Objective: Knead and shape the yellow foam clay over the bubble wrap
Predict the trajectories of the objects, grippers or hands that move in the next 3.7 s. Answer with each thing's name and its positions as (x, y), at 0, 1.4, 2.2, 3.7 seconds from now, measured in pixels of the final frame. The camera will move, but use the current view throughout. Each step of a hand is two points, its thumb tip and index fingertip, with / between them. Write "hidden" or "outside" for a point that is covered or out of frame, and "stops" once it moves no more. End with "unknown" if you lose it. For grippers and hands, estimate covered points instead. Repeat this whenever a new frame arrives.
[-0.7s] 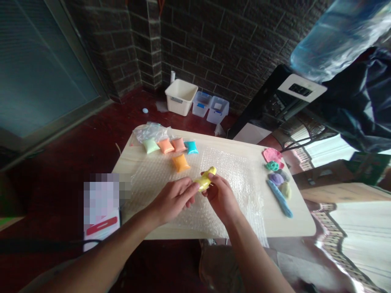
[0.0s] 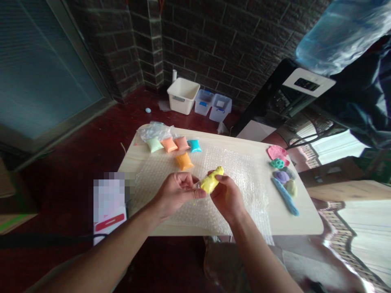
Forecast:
yellow foam clay: (211, 181) (214, 177) (206, 174) (224, 180)
clear plastic clay wrapper: (200, 186) (196, 194) (182, 172) (184, 184)
left hand: (209, 193)/(190, 193) (204, 185)/(202, 193) (199, 179)/(195, 182) (197, 190)/(192, 186)
right hand: (216, 176)/(212, 173) (217, 172)/(217, 171) (208, 178)/(209, 171) (213, 187)/(213, 179)

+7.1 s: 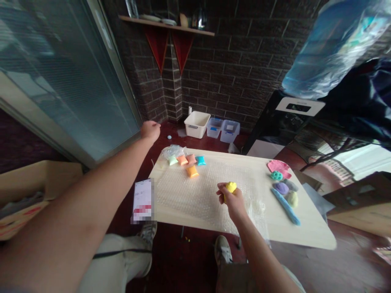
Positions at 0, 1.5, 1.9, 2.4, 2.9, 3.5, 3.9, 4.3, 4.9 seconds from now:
yellow foam clay: (230, 188) hidden (204, 190) (194, 189) (194, 189) (195, 198) (199, 203) (198, 204) (202, 195)
left hand: (161, 127)/(163, 128) (208, 176)/(209, 182) (193, 188)/(193, 193) (194, 191)/(193, 185) (194, 194)/(196, 182) (198, 202)/(200, 196) (200, 210)/(204, 203) (199, 211)/(205, 204) (188, 178)/(195, 182)

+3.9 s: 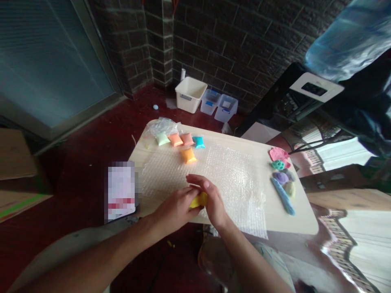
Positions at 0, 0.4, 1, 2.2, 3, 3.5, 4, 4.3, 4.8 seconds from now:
yellow foam clay: (199, 200) (198, 201) (203, 190) (197, 191) (194, 186) (196, 179) (203, 178) (201, 175) (202, 170)
left hand: (198, 206)/(205, 199) (198, 208)/(205, 199) (187, 170)/(195, 173) (196, 171)/(210, 175) (194, 168)/(204, 182) (195, 163)/(204, 171) (210, 184)/(204, 165) (206, 180)/(203, 161) (205, 179)/(201, 162)
right hand: (204, 181)/(189, 179) (202, 180)/(185, 182) (210, 170)/(202, 172) (210, 177)/(201, 163) (222, 167)/(209, 166) (216, 167)/(205, 167) (221, 165)/(208, 165) (210, 170)/(204, 167) (203, 173)/(207, 163)

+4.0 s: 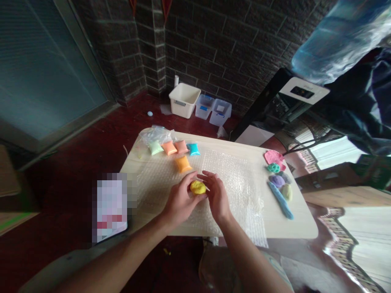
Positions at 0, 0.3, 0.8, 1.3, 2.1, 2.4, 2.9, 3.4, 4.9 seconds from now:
yellow foam clay: (198, 187) (195, 184) (197, 179) (202, 184) (197, 180) stops
left hand: (206, 194)/(199, 173) (202, 190)/(197, 170) (200, 189)/(196, 171) (204, 188)/(202, 176) (198, 180)/(197, 173) (198, 184)/(196, 171) (202, 189)/(199, 176) (197, 179)/(194, 170) (192, 173)/(191, 171)
right hand: (216, 173)/(204, 173) (205, 179)/(198, 176) (198, 183)/(202, 172) (207, 177)/(201, 175) (202, 181)/(204, 177) (199, 184)/(203, 176) (201, 180)/(202, 175) (199, 182)/(202, 179) (201, 185)/(202, 177)

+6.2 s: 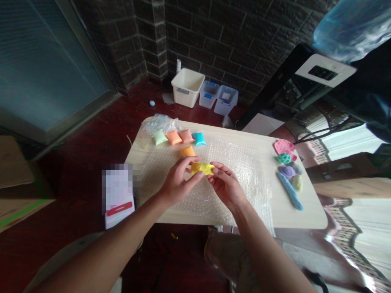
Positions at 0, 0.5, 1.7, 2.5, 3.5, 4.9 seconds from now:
left hand: (204, 172)/(203, 162) (209, 179)/(209, 170) (210, 182)/(207, 170) (209, 175)/(210, 174) (209, 174)/(207, 172) (208, 173)/(207, 173)
right hand: (214, 169)/(213, 164) (213, 168)/(211, 167) (220, 161)/(209, 168) (212, 170)/(210, 181) (213, 167)/(209, 167) (215, 166)/(208, 169)

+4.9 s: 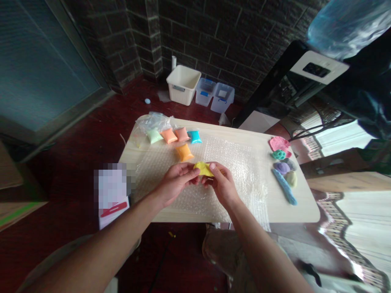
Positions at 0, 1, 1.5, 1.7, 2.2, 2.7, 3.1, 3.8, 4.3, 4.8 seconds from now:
left hand: (203, 171)/(202, 172) (202, 170)/(202, 165) (204, 176)/(202, 171) (204, 176)/(199, 163) (206, 178)/(202, 169) (204, 179)/(200, 183) (203, 179)/(197, 184) (203, 181)/(201, 180) (200, 176)/(200, 172) (199, 175)/(198, 167)
right hand: (210, 164)/(203, 167) (202, 171)/(198, 170) (201, 170)/(197, 177) (202, 170)/(199, 168) (209, 166)/(207, 168) (206, 168)/(205, 165) (207, 167)/(207, 167) (200, 172)/(199, 171) (200, 178)/(200, 168) (199, 181)/(201, 166)

